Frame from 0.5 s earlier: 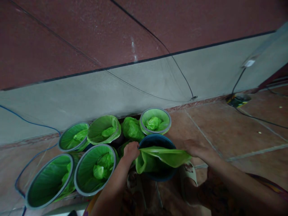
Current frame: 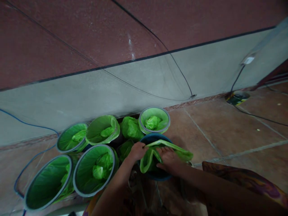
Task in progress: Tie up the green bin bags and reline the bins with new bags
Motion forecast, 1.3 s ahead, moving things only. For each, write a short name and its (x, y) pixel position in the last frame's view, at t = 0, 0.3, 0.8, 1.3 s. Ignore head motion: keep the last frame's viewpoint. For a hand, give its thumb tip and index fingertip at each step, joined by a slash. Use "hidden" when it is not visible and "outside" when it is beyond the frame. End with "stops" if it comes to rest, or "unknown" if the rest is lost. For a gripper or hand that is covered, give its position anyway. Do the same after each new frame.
green plastic bin bag: (158, 155) (158, 155) (165, 167) (163, 163)
left hand: (147, 147)/(146, 153) (144, 144)/(143, 149) (142, 143)/(141, 147) (138, 149)/(140, 146)

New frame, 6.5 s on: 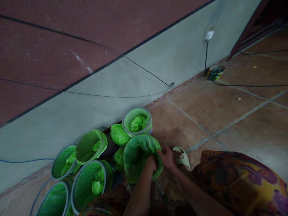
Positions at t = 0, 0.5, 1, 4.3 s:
green plastic bin bag: (142, 158) (142, 159) (143, 158) (152, 164)
blue plastic bin: (143, 161) (143, 160) (144, 159) (152, 165)

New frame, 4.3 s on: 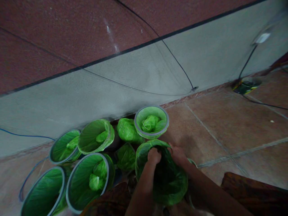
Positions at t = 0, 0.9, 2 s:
green plastic bin bag: (162, 172) (163, 172) (160, 167)
blue plastic bin: (162, 174) (163, 174) (160, 169)
left hand: (161, 153)/(161, 154) (149, 145)/(150, 142) (139, 140)/(139, 139)
right hand: (168, 148)/(167, 146) (162, 144)/(159, 143) (161, 134)/(161, 137)

